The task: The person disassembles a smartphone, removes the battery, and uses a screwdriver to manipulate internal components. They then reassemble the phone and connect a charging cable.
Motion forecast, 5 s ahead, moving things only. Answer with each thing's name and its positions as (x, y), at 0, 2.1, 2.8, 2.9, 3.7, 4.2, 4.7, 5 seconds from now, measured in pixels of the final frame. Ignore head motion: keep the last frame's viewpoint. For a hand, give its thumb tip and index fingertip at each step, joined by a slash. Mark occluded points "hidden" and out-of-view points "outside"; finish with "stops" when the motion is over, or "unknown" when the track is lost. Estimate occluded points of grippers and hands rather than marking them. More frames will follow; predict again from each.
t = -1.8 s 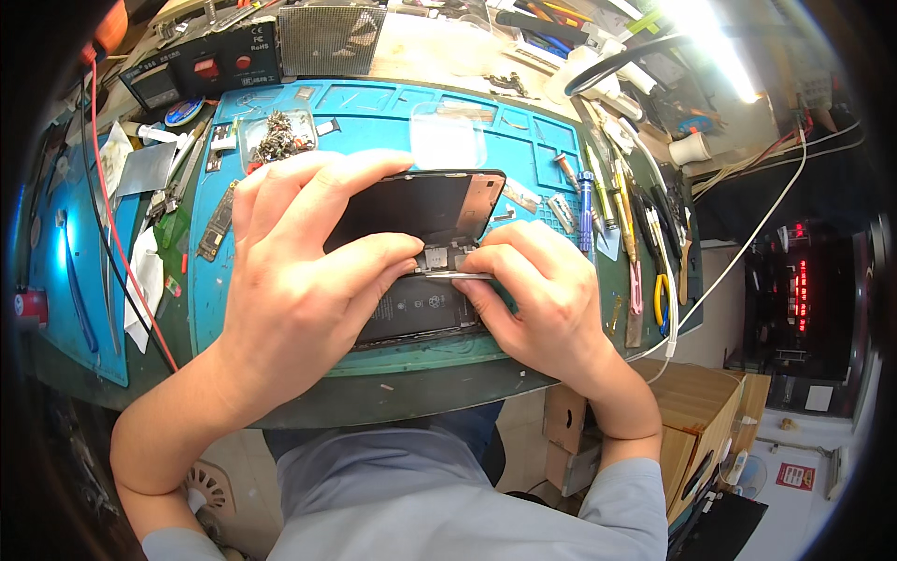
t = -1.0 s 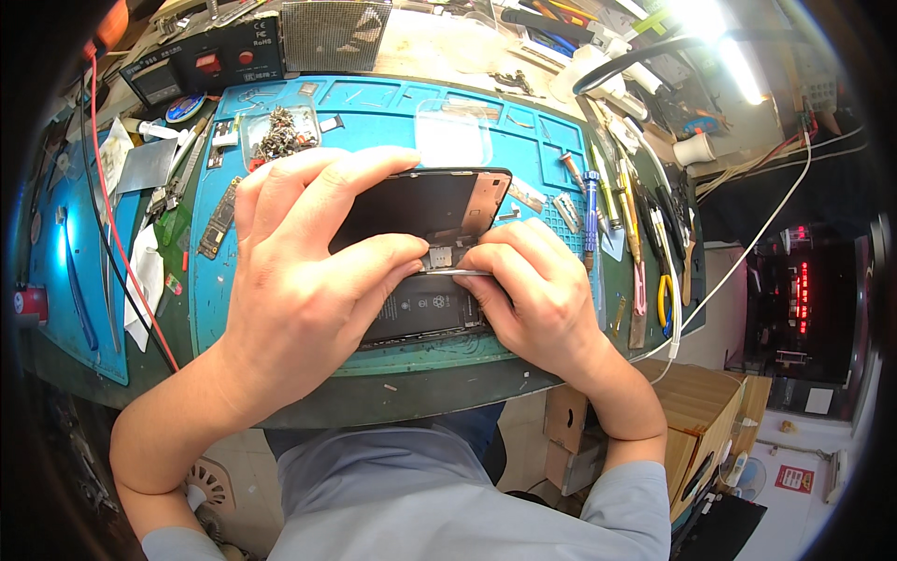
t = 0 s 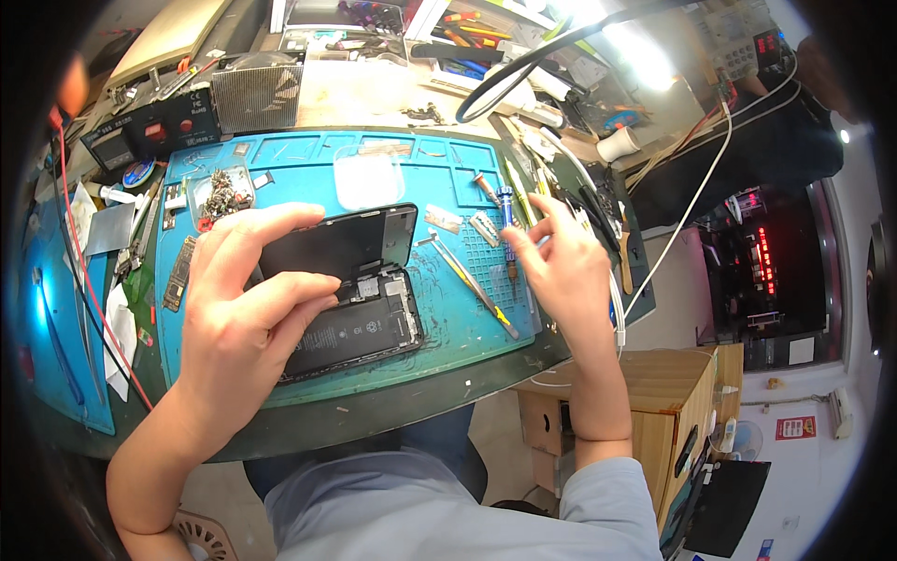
blue precision screwdriver: (506, 229) (443, 298) (454, 270) (439, 274) (413, 265) (411, 264) (411, 257) (409, 255)
right hand: (506, 235)/(528, 203) (395, 326)/(458, 224) (402, 301)/(463, 182) (390, 301)/(434, 191) (368, 304)/(395, 199) (365, 302)/(384, 200) (361, 304)/(380, 192) (364, 291)/(380, 198)

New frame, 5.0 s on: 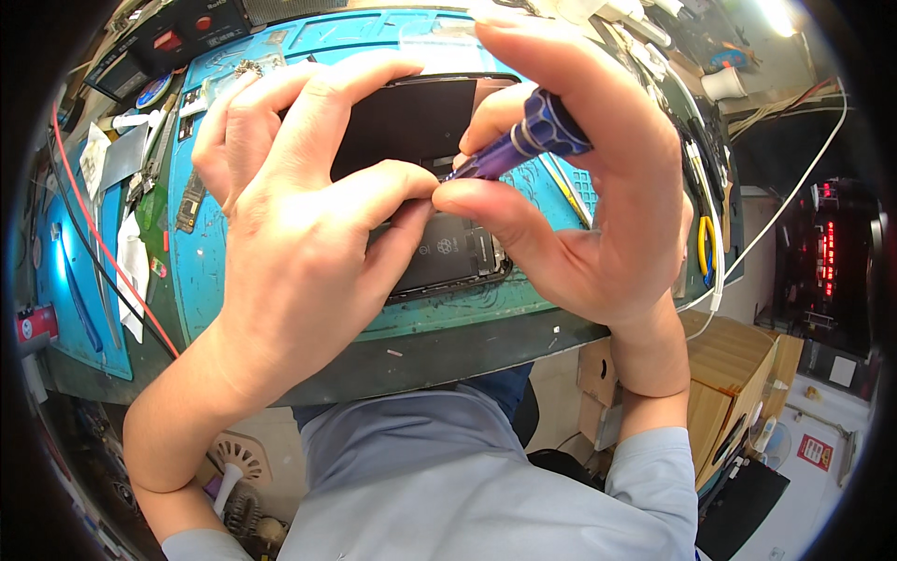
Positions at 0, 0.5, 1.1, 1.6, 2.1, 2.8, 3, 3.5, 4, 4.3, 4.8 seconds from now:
left hand: (389, 212)/(393, 181) (376, 211)/(384, 180) stops
right hand: (441, 192)/(478, 38) (437, 170)/(497, 26) (450, 167)/(509, 35) (450, 169)/(501, 22) (455, 176)/(514, 36) (448, 162)/(475, 78) (447, 158)/(481, 71) (494, 148)/(566, 8) (468, 175)/(609, 16) (456, 154)/(527, 5) (457, 167)/(476, 28)

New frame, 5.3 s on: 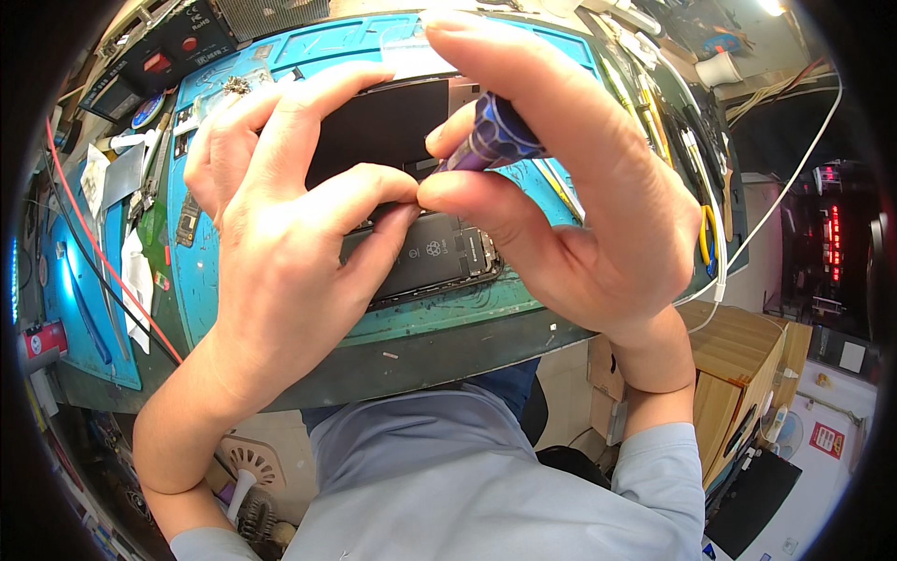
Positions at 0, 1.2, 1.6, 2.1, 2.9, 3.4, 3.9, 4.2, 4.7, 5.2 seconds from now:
blue precision screwdriver: (488, 143) (489, 140) (481, 135) (478, 146) (466, 154) (458, 156) (452, 163) (464, 158) stops
left hand: (369, 218)/(380, 191) (371, 215)/(388, 187) (370, 216)/(385, 181) (375, 218)/(383, 182) (375, 217)/(377, 187) (377, 216)/(377, 186) (367, 214)/(366, 204) (366, 211)/(368, 197) stops
right hand: (464, 191)/(434, 28) (452, 175)/(480, 26) (448, 161)/(470, 29) (439, 186)/(462, 34) (434, 179)/(422, 39) (432, 197)/(418, 58) (443, 194)/(421, 67) (455, 182)/(399, 45) (448, 184)/(412, 52) (457, 184)/(425, 41)

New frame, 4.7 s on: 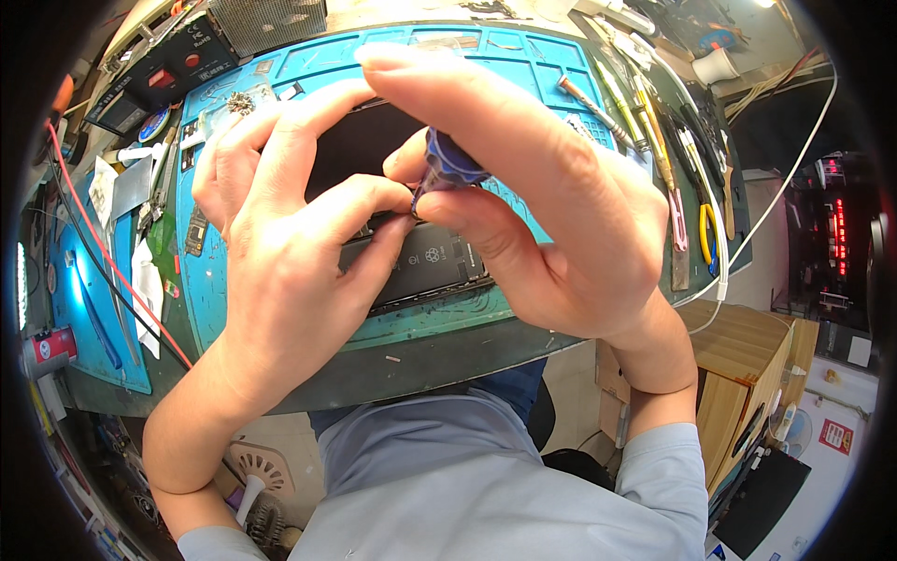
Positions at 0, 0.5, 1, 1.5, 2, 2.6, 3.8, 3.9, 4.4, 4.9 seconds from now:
black smartphone: (378, 174) (380, 173) (380, 174) (382, 173) (382, 174) (376, 174) (379, 175) (379, 174) (377, 176) (377, 203)
blue precision screwdriver: (444, 167) (446, 163) (444, 167) (442, 156) (447, 166) (435, 166) (443, 171) (439, 172) (423, 175) (592, 119)
left hand: (366, 222)/(364, 204) (372, 225)/(366, 205) (368, 226)/(365, 203) (366, 223)/(366, 196) (363, 225)/(366, 196) (364, 224)/(367, 184) (363, 226)/(372, 174) (364, 226)/(370, 174) (361, 223)/(361, 203) (306, 179)/(344, 128)
right hand: (436, 194)/(391, 74) (444, 193)/(401, 64) (444, 191)/(393, 77) (429, 193)/(372, 79) (442, 189)/(377, 75) (433, 195)/(370, 74) (438, 194)/(371, 90) (440, 197)/(372, 96) (435, 197)/(358, 117) (549, 129)/(607, 18)

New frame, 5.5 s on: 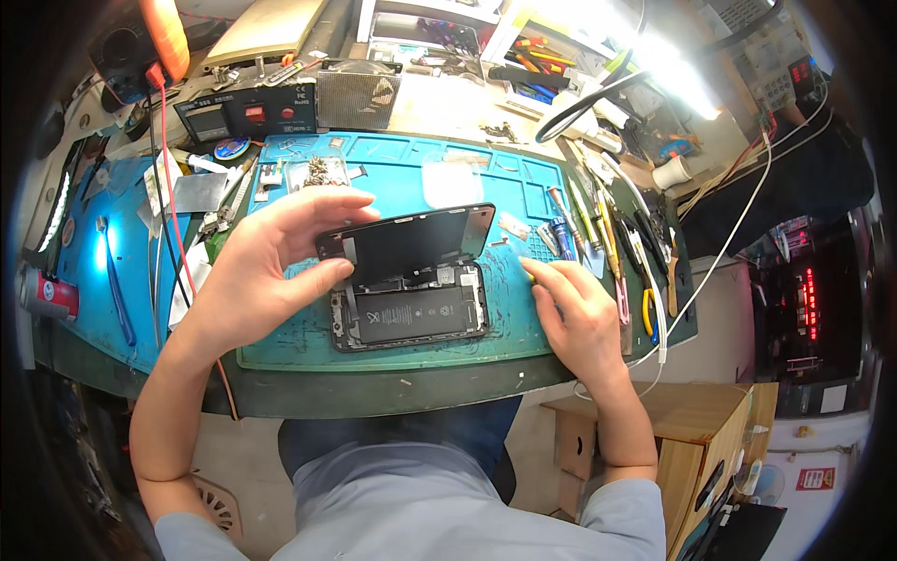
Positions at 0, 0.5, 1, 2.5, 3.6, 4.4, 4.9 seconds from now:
black smartphone: (409, 273) (403, 276) (400, 276) (398, 271) (411, 303) (403, 306) (394, 315)
metal tweezers with yellow grip: (533, 276) (500, 373) (501, 372) (475, 377) (572, 334) (541, 224) (526, 175)
left hand: (340, 272)/(364, 201) (340, 266)/(378, 218) (340, 261)/(376, 222) (341, 251)/(373, 211) (351, 341)/(377, 305) (340, 356)/(377, 243) (329, 367)/(370, 254)
right hand: (543, 289)/(534, 257) (467, 379)/(461, 347) (476, 347)/(459, 335) (471, 331)/(461, 315) (565, 306)/(567, 275) (523, 237)/(536, 230) (513, 186)/(531, 174)

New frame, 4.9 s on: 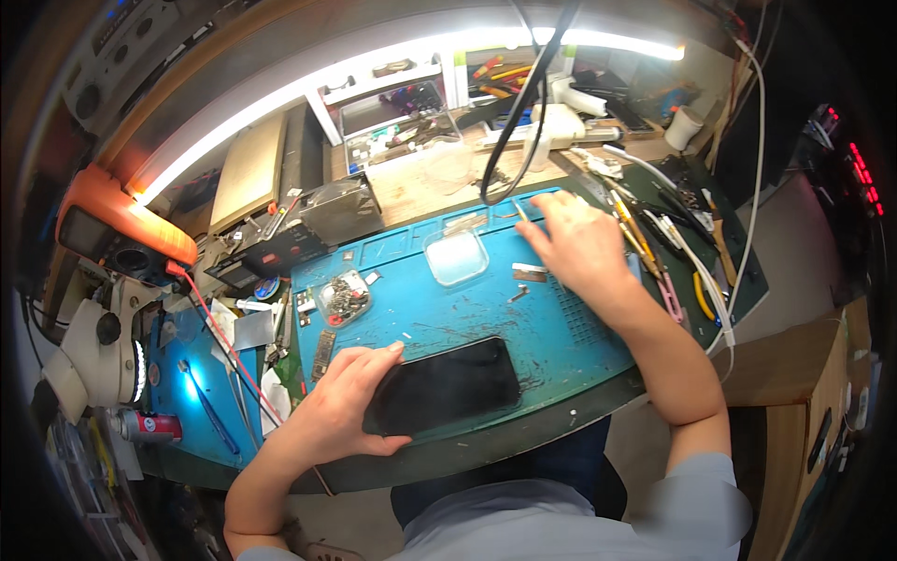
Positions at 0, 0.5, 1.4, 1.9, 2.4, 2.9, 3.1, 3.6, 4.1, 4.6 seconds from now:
metal tweezers with yellow grip: (524, 216) (524, 235) stops
small black phone component: (371, 278) (371, 278) (371, 278) (371, 278) (371, 278) (372, 273) (374, 273) (395, 288) (422, 307) (457, 332)
right hand: (524, 225)/(538, 205) (538, 212)/(549, 195) (541, 208)/(541, 201) (555, 194)/(555, 180) (436, 276)/(434, 266) (384, 268)/(387, 261) (388, 268)/(392, 261) (474, 255)/(466, 246) (476, 268)/(468, 265) (472, 328)/(461, 314)

